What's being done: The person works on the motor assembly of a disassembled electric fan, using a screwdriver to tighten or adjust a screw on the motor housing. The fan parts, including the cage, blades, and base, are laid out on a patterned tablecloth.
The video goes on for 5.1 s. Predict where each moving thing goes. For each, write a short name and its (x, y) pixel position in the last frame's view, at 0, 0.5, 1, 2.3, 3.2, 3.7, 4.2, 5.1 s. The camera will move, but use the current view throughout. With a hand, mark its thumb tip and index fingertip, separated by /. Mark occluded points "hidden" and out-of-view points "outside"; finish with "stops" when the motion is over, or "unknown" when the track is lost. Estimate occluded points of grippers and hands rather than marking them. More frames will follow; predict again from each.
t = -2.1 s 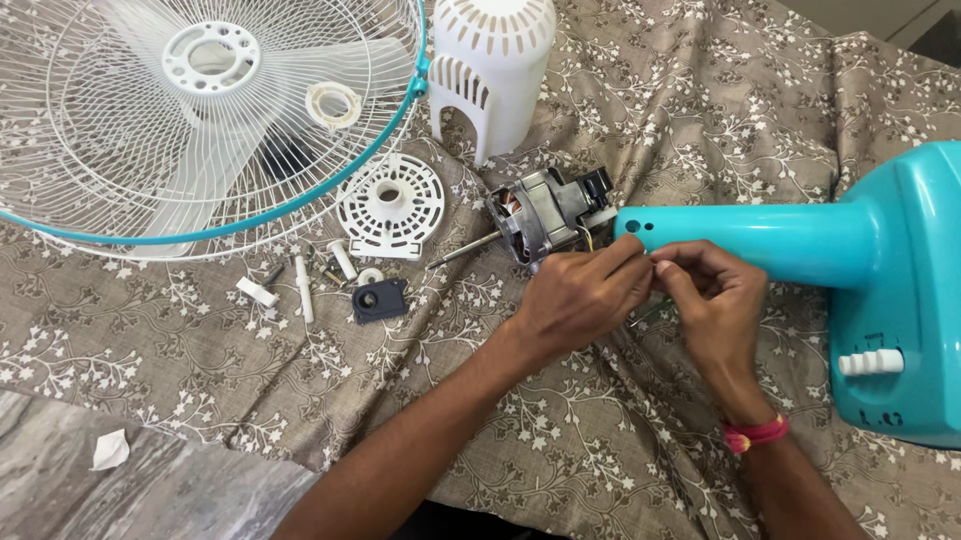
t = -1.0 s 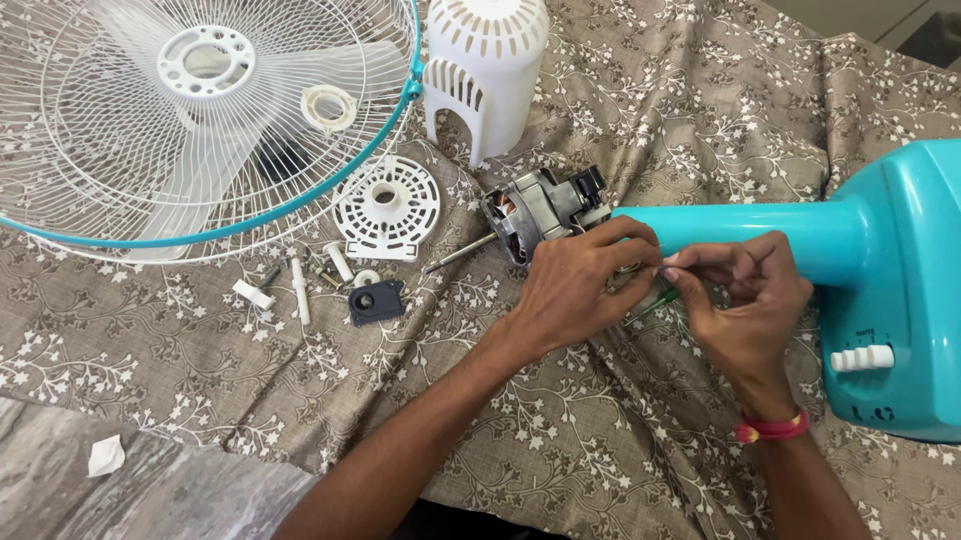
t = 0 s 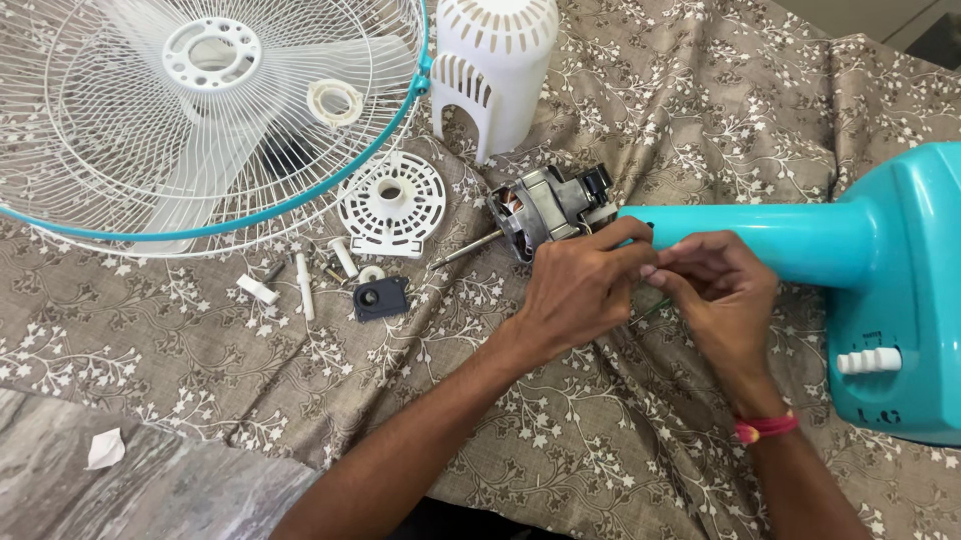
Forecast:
left hand: (630, 266)/(644, 270) (645, 274)/(644, 266) (643, 274)/(640, 271) (651, 274)/(644, 264) stops
right hand: (654, 273)/(675, 249) (661, 267)/(660, 260) (668, 262)/(673, 261) (662, 265)/(669, 261) (664, 275)/(667, 267) (673, 272)/(675, 265) (667, 285)/(666, 277) (669, 268)/(660, 265)

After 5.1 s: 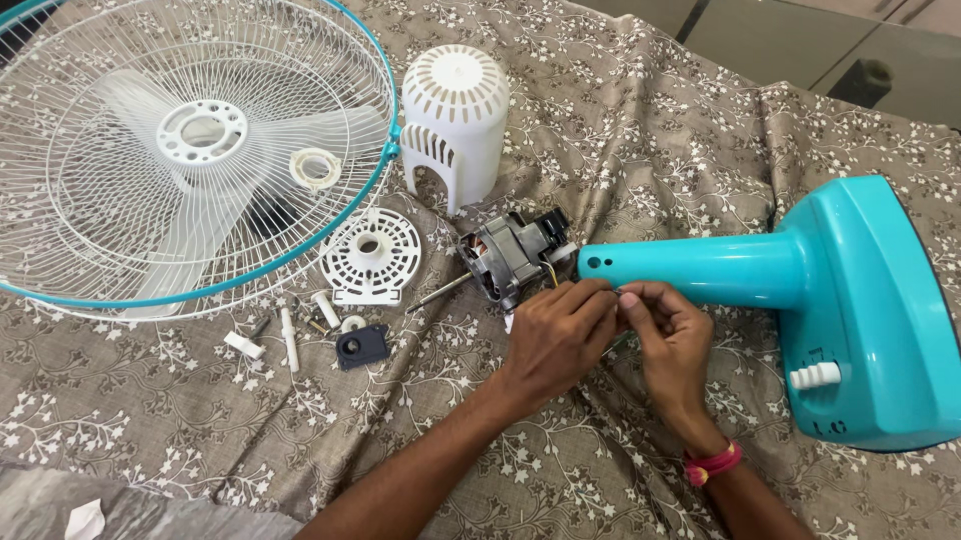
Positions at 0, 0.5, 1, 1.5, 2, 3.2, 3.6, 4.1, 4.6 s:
left hand: (614, 311)/(609, 303) (610, 305)/(604, 295) (612, 305)/(601, 301) (588, 304)/(603, 296) (592, 301)/(602, 303) (612, 305)/(610, 298) (609, 303)/(607, 294) (607, 299)/(604, 293) (595, 302)/(599, 297)

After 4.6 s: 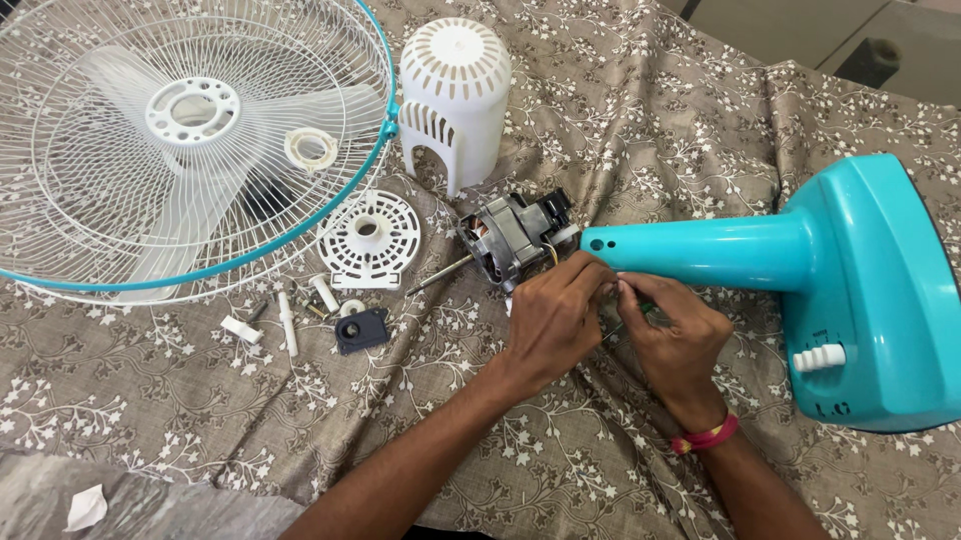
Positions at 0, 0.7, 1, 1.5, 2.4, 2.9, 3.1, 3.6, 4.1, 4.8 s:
left hand: (600, 287)/(605, 282) (600, 282)/(603, 281) (608, 283)/(608, 277) (604, 285)/(605, 281) (588, 290)/(602, 283) (595, 292)/(601, 286) (595, 287)/(597, 286) (589, 291)/(603, 283) (593, 287)/(599, 281) (592, 305)/(605, 290)

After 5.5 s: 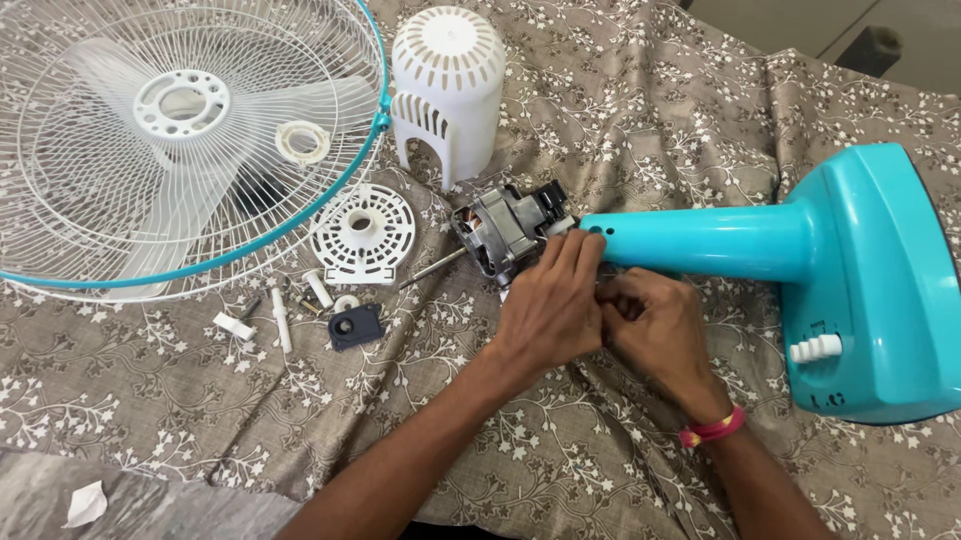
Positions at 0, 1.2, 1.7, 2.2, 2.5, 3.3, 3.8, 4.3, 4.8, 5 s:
green-handled screwdriver: hidden (642, 308) (616, 294) (611, 289) (609, 290) (605, 288) (600, 288) (587, 284) (590, 276) (618, 266)
bundle of thin motor wires: (602, 289) (594, 264) (591, 266) (592, 264) (591, 265) (589, 265) (588, 265) hidden hidden hidden
left hand: (581, 305)/(588, 251) (559, 302)/(565, 287) (558, 297)/(568, 283) (566, 306)/(570, 289) (566, 306)/(571, 289) (563, 305)/(569, 290) (564, 307)/(570, 287) (582, 301)/(579, 254) (576, 293)/(585, 281) (567, 300)/(593, 281)
right hand: (606, 303)/(601, 292) (649, 316)/(642, 293) (644, 300)/(617, 286) (636, 293)/(615, 283) (630, 291)/(616, 281) (618, 289)/(611, 281) (616, 287)/(606, 283) (599, 284)/(585, 242) (597, 275)/(587, 244) (625, 223)/(604, 190)

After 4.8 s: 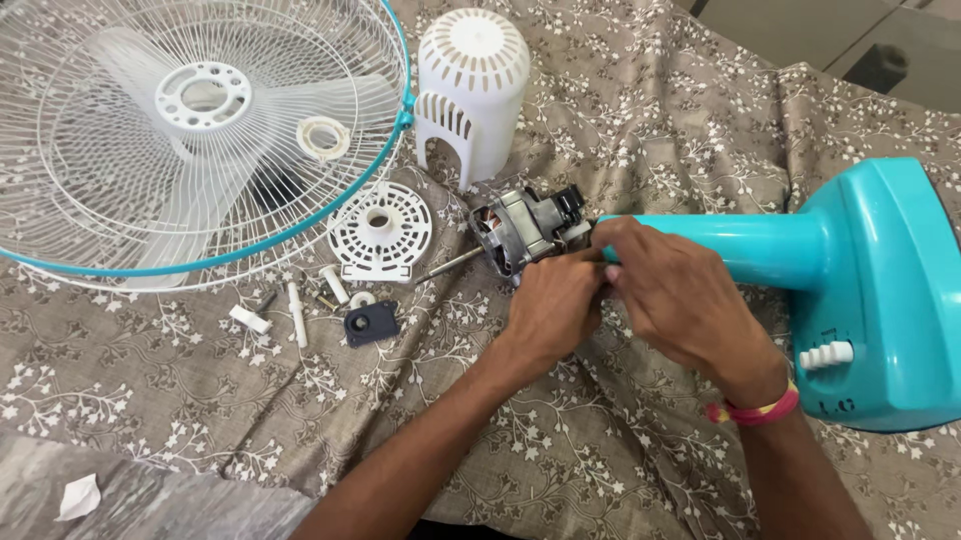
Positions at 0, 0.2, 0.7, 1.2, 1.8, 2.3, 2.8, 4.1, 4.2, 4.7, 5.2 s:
green-handled screwdriver: (607, 278) (633, 269) (633, 278) (631, 277) (634, 272) (636, 267) (643, 293) (655, 299) stops
bundle of thin motor wires: hidden hidden hidden hidden hidden hidden (608, 271) (630, 272) stops
left hand: (589, 294)/(598, 282) (580, 301)/(606, 283) (577, 298)/(609, 280) (580, 307)/(601, 291) (582, 306)/(596, 292) (594, 294)/(598, 286) (589, 300)/(598, 281) (621, 280)/(616, 263) (622, 291)/(625, 262) (627, 281)/(629, 261) (627, 273)/(622, 262)
right hand: (616, 277)/(607, 245) (657, 225)/(631, 191) (616, 181)/(580, 71) (675, 185)/(574, 174) (564, 236)/(537, 175) (606, 234)/(598, 220) (631, 291)/(637, 271) (647, 281)/(636, 291) (650, 279)/(639, 285) (652, 274)/(640, 278) (652, 267)/(663, 263)

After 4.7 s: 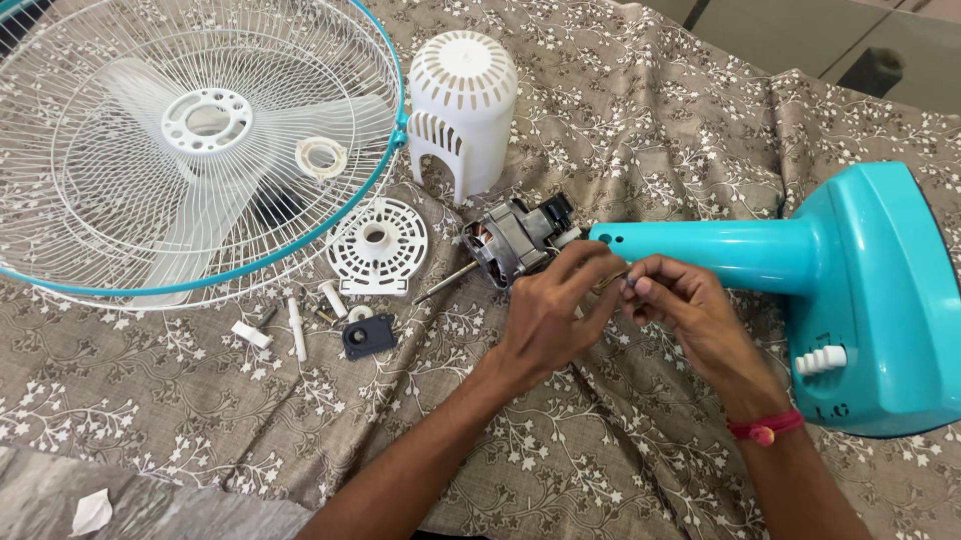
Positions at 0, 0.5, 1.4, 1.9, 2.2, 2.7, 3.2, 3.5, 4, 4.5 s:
bundle of thin motor wires: (620, 276) (619, 274) (614, 275) (614, 278) (615, 277) (614, 285) stops
right hand: (642, 281)/(631, 286) (639, 275)/(650, 270) (620, 279)/(628, 265) (624, 277)/(629, 269) (627, 284)/(627, 273) (629, 288)/(629, 282) (627, 286)/(627, 284) (631, 285)/(635, 282) stops

